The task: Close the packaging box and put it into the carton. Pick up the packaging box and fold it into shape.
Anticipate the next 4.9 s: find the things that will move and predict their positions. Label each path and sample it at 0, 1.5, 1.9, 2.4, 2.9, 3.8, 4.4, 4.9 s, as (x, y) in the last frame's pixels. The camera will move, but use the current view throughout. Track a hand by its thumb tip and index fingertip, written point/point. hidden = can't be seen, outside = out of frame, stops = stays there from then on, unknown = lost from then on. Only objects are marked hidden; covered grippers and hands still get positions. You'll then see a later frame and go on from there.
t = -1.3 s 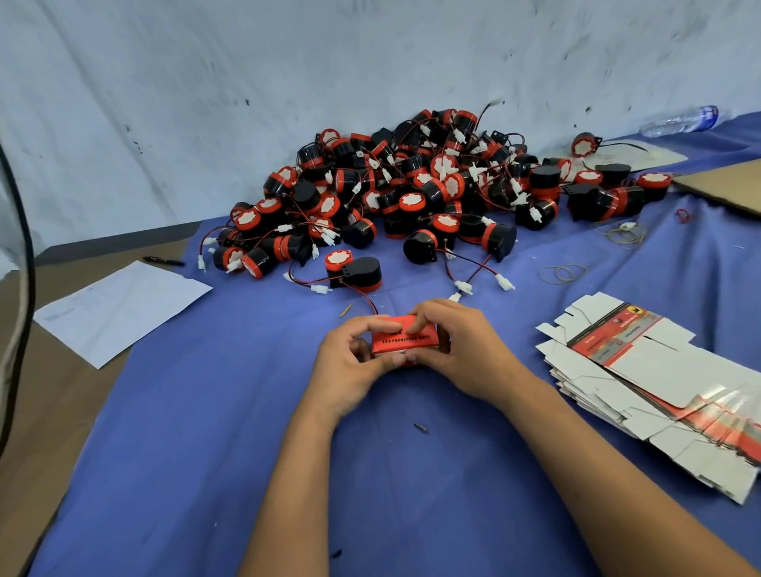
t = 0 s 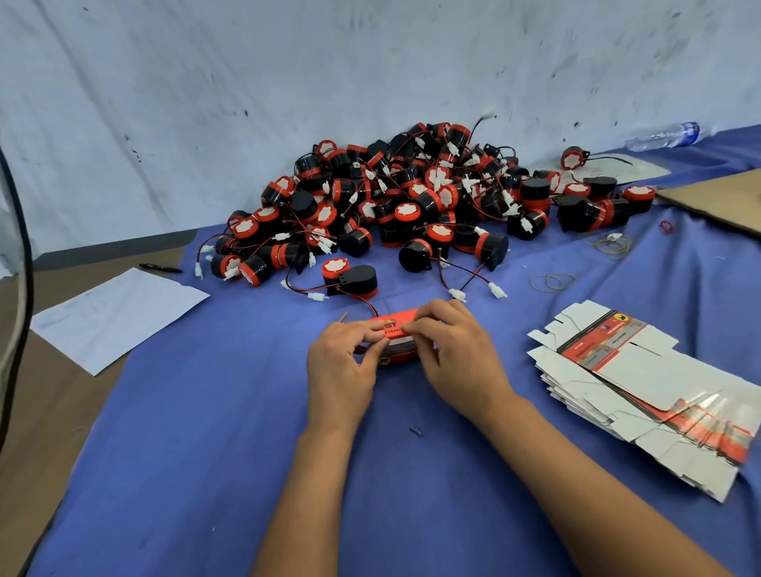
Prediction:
red packaging box: (398, 335) outside outside hidden hidden hidden hidden hidden
red and white packaging box: (621, 355) (621, 355) (619, 328) (532, 306) (387, 319) (354, 329) (369, 332) (379, 329)

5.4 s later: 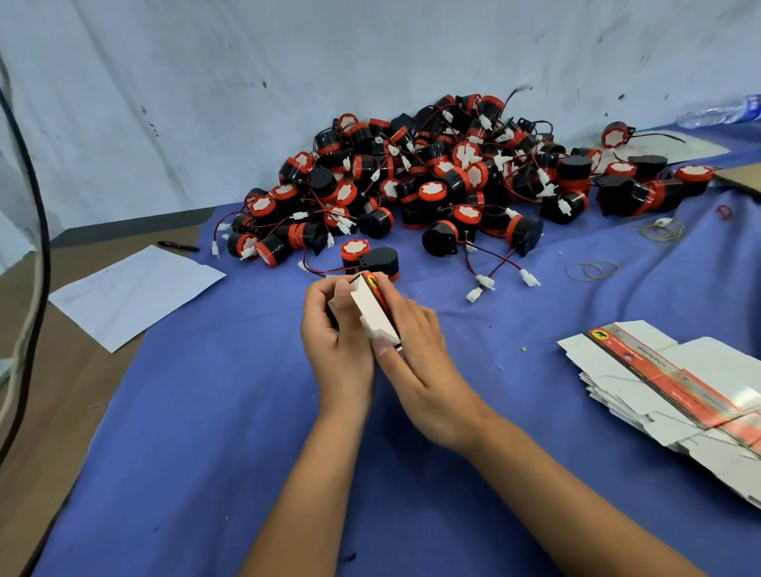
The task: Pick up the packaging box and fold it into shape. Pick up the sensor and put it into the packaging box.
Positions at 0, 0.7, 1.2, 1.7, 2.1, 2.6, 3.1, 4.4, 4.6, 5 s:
red and white packaging box: (376, 309) (399, 322) (412, 326) (399, 314) (325, 315) (334, 314) (352, 319) (389, 329) stops
black and red wired sensor: (380, 262) (380, 262) (380, 262) (380, 262) (379, 261) (434, 303) (425, 340) (393, 337) (400, 339) (399, 346)
black and red wired sensor: (356, 255) (356, 255) (356, 255) (356, 255) (356, 255) (417, 249) (407, 250) stops
left hand: (343, 281)/(357, 288) (385, 289)/(399, 274) (396, 288)/(393, 271) (394, 300)/(387, 285) (291, 332)/(296, 324) (301, 322)/(304, 322) (318, 319)/(325, 324) (378, 307)/(387, 321) (385, 328)/(393, 309) (393, 326)/(394, 326)
right hand: (378, 334)/(378, 277) (386, 323)/(392, 312) (404, 319)/(400, 299) (405, 360)/(397, 339) (393, 286)/(365, 259) (426, 261)/(435, 270) (447, 306)/(498, 255) (405, 340)/(393, 331) (420, 337)/(416, 334) (411, 313)/(396, 317)

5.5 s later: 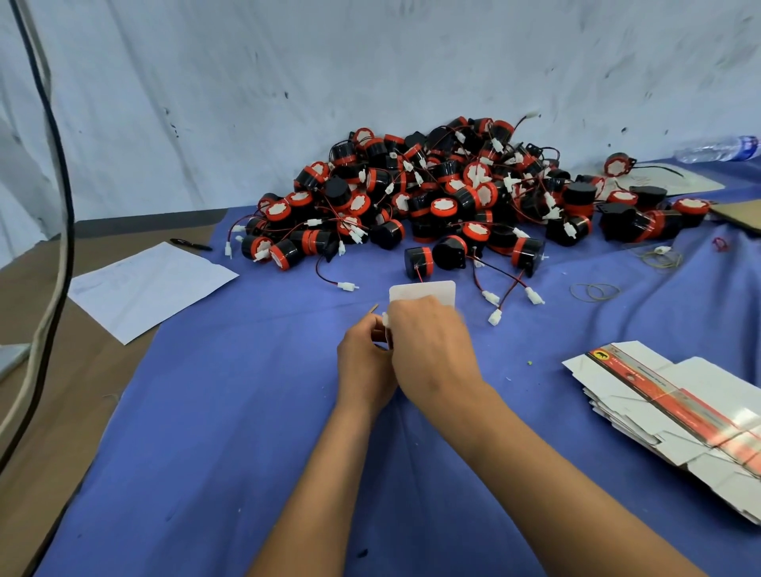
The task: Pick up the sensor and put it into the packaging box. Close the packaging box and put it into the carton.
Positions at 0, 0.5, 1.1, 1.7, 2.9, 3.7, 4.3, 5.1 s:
red and white packaging box: (416, 327) (415, 332) (419, 331) (430, 345) (425, 353) (420, 349) (421, 338) outside
left hand: (397, 338)/(394, 346) (418, 359)/(407, 341) (422, 372)/(411, 337) (400, 331)/(408, 331) (421, 385)/(417, 322) (421, 380)/(413, 322) (409, 350)/(410, 346) outside
right hand: (414, 334)/(404, 343) (400, 317)/(411, 335) (407, 351)/(412, 368) (444, 329)/(436, 305) (432, 330)/(432, 330) (430, 347)/(423, 334) (445, 357)/(427, 349) outside

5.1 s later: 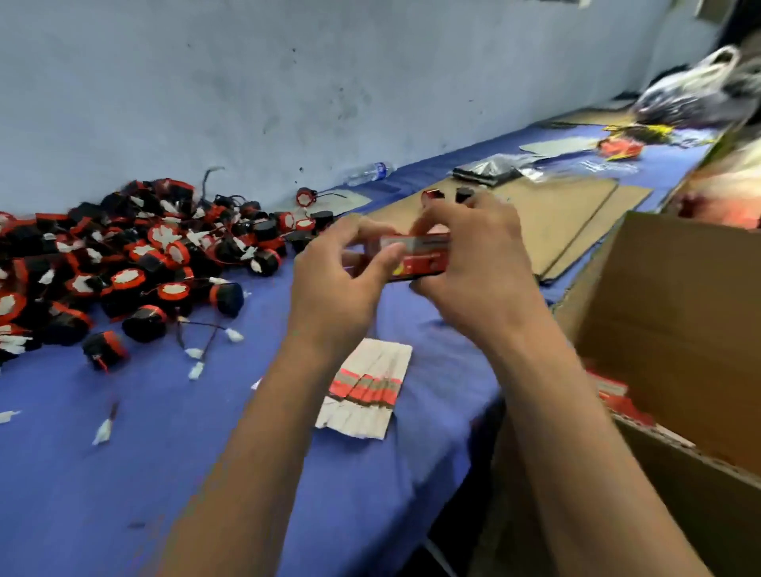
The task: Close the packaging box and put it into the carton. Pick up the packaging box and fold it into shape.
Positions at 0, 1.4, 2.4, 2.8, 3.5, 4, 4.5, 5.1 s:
red and white packaging box: (354, 375) (217, 345) (123, 398) (102, 422) (115, 427) (65, 430) (103, 433) (49, 440)
left hand: (399, 246)/(398, 237) (191, 324)/(171, 330) (79, 431)/(71, 402) (72, 444)/(62, 426) (67, 433)/(56, 382) (33, 414)/(30, 394) (13, 411)/(60, 404) outside/(11, 426)
right hand: (420, 278)/(415, 234) (191, 398)/(232, 314) (100, 423)/(110, 350) (54, 474)/(76, 432) (61, 432)/(58, 441) (29, 465)/(54, 409) (48, 444)/(72, 410) (20, 476)/(34, 444)

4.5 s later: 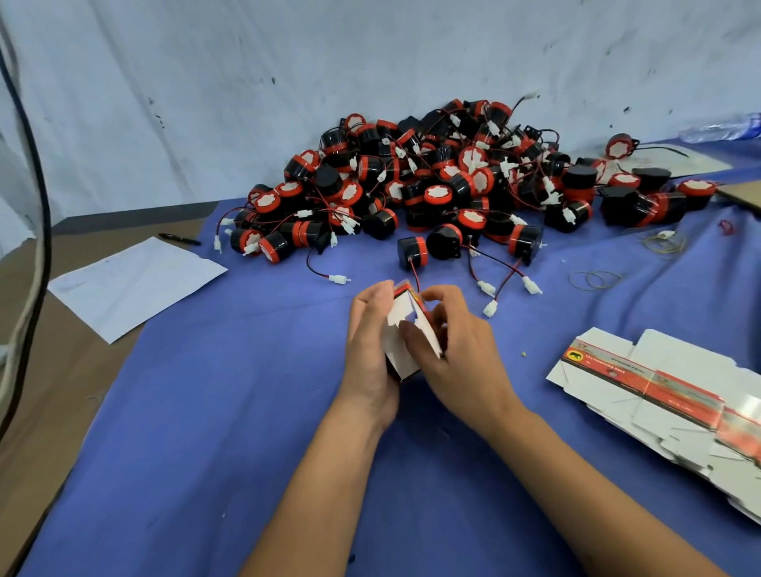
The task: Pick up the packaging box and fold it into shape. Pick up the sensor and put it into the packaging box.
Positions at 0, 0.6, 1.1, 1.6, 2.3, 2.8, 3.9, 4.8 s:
red and white packaging box: (410, 330) (381, 316) (423, 305) (446, 309) (439, 306) (431, 299) (336, 285) (377, 319)
black and red wired sensor: (413, 252) (413, 252) (413, 252) (413, 252) (413, 252) (413, 252) (439, 326) (384, 298)
left hand: (392, 284)/(402, 291) (360, 281)/(374, 294) (390, 291)/(394, 269) (399, 297)/(413, 283) (395, 299)/(410, 293) (445, 311)/(430, 305) (355, 312)/(319, 293) (396, 351)/(383, 319)
right hand: (404, 325)/(416, 302) (390, 344)/(389, 319) (406, 322)/(414, 285) (439, 307)/(436, 295) (439, 322)/(430, 302) (415, 339)/(417, 323) (451, 276)/(464, 308) (357, 291)/(376, 288)

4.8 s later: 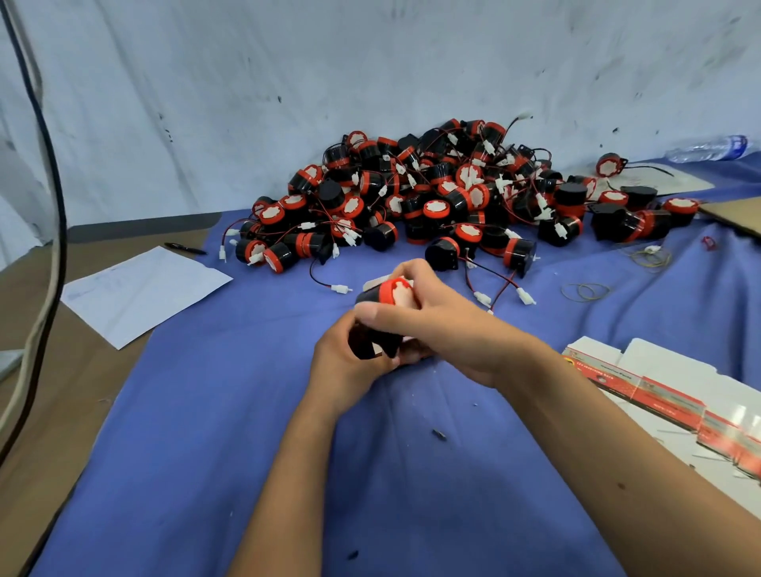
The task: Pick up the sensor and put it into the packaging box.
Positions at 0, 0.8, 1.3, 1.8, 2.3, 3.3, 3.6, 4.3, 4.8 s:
red and white packaging box: (378, 327) (403, 323) (399, 327) (408, 325) (414, 325) (408, 324) (412, 326) (423, 328) (428, 323)
black and red wired sensor: (388, 307) (388, 339) (388, 331) (403, 332) (408, 333) (411, 334) (412, 335) hidden hidden
left hand: (396, 358)/(384, 328) (403, 364)/(392, 324) (396, 325)/(394, 314) (407, 329)/(394, 317) (424, 325)/(398, 329) (413, 328)/(398, 336) (401, 339)/(409, 329) (414, 335)/(418, 325) (428, 364)/(419, 324)
right hand: (364, 300)/(379, 298) (409, 346)/(392, 332) (456, 314)/(455, 313) (443, 306)/(428, 288) (429, 305)/(410, 305) (405, 309)/(400, 313) (421, 300)/(418, 300) (412, 320)/(415, 333) (412, 347)/(421, 364)

